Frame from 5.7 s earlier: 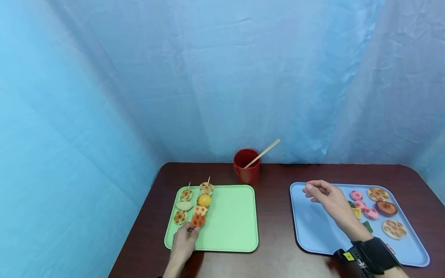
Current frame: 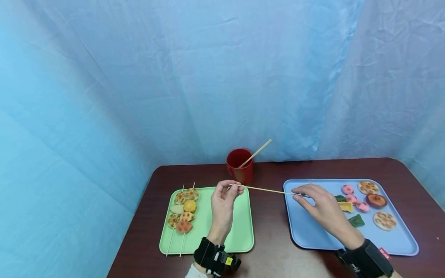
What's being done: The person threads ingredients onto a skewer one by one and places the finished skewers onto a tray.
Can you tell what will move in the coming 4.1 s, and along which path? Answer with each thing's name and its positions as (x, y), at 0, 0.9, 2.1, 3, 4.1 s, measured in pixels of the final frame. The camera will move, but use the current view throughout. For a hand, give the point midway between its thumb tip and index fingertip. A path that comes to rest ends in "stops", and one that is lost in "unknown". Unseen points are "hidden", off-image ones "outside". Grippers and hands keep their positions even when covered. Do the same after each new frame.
bamboo skewer: (268, 191) (270, 203) (257, 198) (257, 199) (269, 210)
green toy pepper slice: (356, 221) (356, 221) (356, 221) (349, 222) (311, 188)
left hand: (238, 184) (264, 202) (251, 205) (252, 206) (264, 218)
right hand: (294, 194) (294, 199) (333, 203) (349, 217) (318, 186)

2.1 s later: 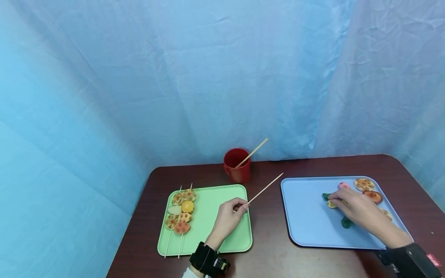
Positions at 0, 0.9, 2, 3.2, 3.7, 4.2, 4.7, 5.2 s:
bamboo skewer: (254, 198) (254, 199) (267, 210) (269, 212) stops
green toy pepper slice: (347, 222) (345, 220) (306, 186) (301, 186) (298, 187) stops
left hand: (249, 205) (249, 206) (261, 218) (265, 220) (265, 219) (266, 218) stops
right hand: (330, 201) (346, 215) (315, 184) (307, 184) (304, 186) (301, 188) (303, 183) (301, 183)

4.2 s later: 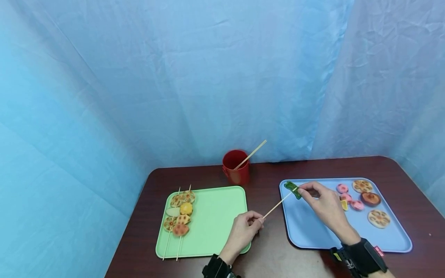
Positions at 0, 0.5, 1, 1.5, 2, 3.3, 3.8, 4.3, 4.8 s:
bamboo skewer: (269, 212) (269, 213) (270, 212) (273, 209) (273, 207) (271, 206) (262, 206) stops
green toy pepper slice: (293, 189) (294, 188) (294, 188) (284, 197) (276, 204) (268, 209) (260, 209) stops
right hand: (300, 189) (302, 185) (299, 185) (288, 193) (278, 199) (281, 199) (324, 191) (342, 195) (342, 201)

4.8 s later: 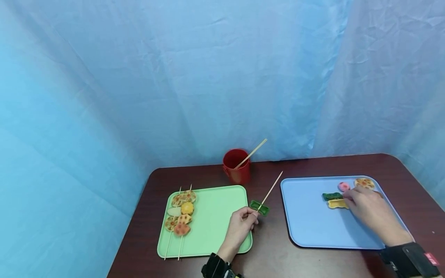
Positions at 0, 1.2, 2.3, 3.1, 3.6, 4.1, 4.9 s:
bamboo skewer: (261, 205) (263, 206) (272, 213) stops
green toy pepper slice: (259, 208) (261, 208) (269, 217) (270, 216) (271, 216) stops
yellow toy pepper slice: (338, 204) (320, 199) (302, 183) (296, 186) (292, 189) (291, 193) (278, 207)
left hand: (260, 214) (261, 216) (267, 223) (269, 223) (271, 221) stops
right hand: (344, 200) (325, 196) (310, 181) (304, 182) (300, 184) (294, 187) (282, 202)

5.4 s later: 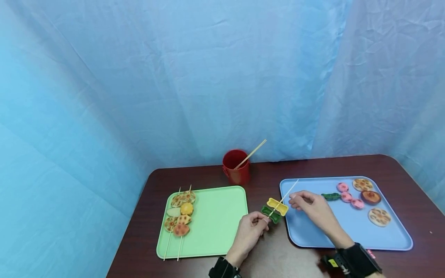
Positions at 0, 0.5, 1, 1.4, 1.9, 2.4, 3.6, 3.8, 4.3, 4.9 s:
green toy pepper slice: (331, 197) (331, 197) (327, 197) (329, 198) (329, 200) (327, 196) (301, 184) (300, 181) (299, 181) (296, 184)
right hand: (291, 195) (324, 186) (328, 192) (328, 197) (331, 198) (330, 195) (307, 183) (306, 180) (305, 180) (303, 182)

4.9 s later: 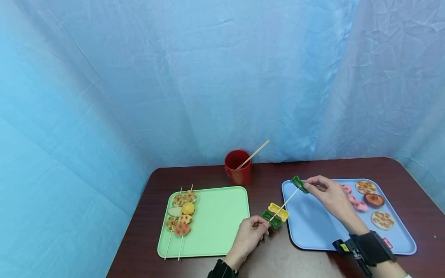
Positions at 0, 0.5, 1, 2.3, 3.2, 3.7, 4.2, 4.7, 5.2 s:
bamboo skewer: (273, 218) (273, 217) (273, 216) (270, 214) (238, 210) (223, 211) (207, 215) (203, 217) (205, 202)
green toy pepper slice: (272, 219) (272, 219) (272, 218) (269, 215) (238, 209) (223, 212) (207, 214) (203, 216) hidden
yellow toy pepper slice: (279, 212) (279, 212) (279, 211) (275, 207) (243, 200) (225, 203) (208, 206) (204, 208) (207, 207)
green toy pepper slice: (300, 185) (297, 186) (292, 192) (280, 199) (247, 192) (227, 194) (209, 198) (204, 200) (204, 201)
left hand: (271, 225) (271, 225) (271, 224) (268, 221) (238, 213) (224, 218) (209, 221) (204, 223) (211, 213)
right hand: (305, 184) (302, 186) (297, 191) (291, 197) (299, 197) stops

